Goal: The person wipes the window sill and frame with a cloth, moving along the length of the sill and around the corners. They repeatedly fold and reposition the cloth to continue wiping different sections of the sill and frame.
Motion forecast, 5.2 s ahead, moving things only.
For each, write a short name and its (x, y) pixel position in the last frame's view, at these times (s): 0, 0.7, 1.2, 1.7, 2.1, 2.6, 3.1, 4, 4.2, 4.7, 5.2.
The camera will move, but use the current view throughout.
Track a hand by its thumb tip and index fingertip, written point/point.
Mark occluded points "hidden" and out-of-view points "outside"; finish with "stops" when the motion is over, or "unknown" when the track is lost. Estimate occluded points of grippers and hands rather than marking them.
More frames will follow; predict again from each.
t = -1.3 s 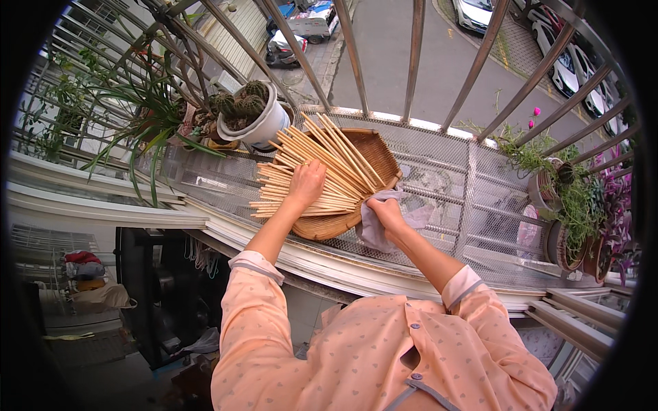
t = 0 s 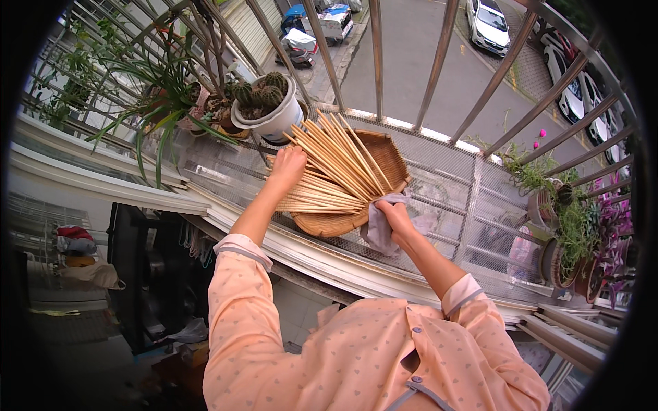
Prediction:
left hand: (300, 164)/(299, 162) (303, 167)/(304, 169) (312, 168)/(313, 168) (310, 171)/(311, 170) (319, 178)/(317, 179) (326, 174)/(330, 172) (328, 179)/(326, 179) (324, 213)/(324, 205) (326, 216)/(329, 206) (322, 217)/(324, 208) (326, 213)/(325, 209)

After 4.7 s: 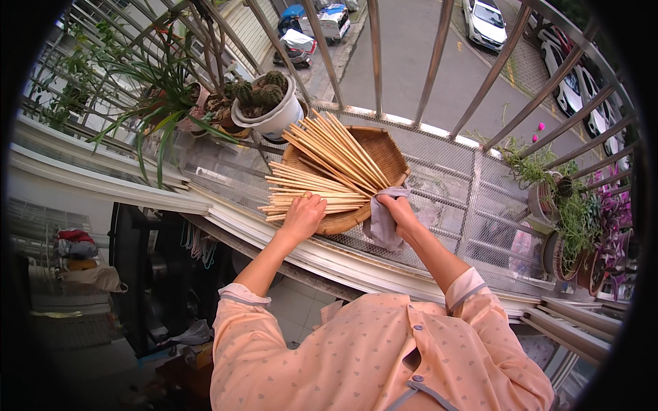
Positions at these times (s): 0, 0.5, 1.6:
left hand: (324, 213)/(325, 205) (328, 210)/(326, 206) (317, 172)/(319, 171)

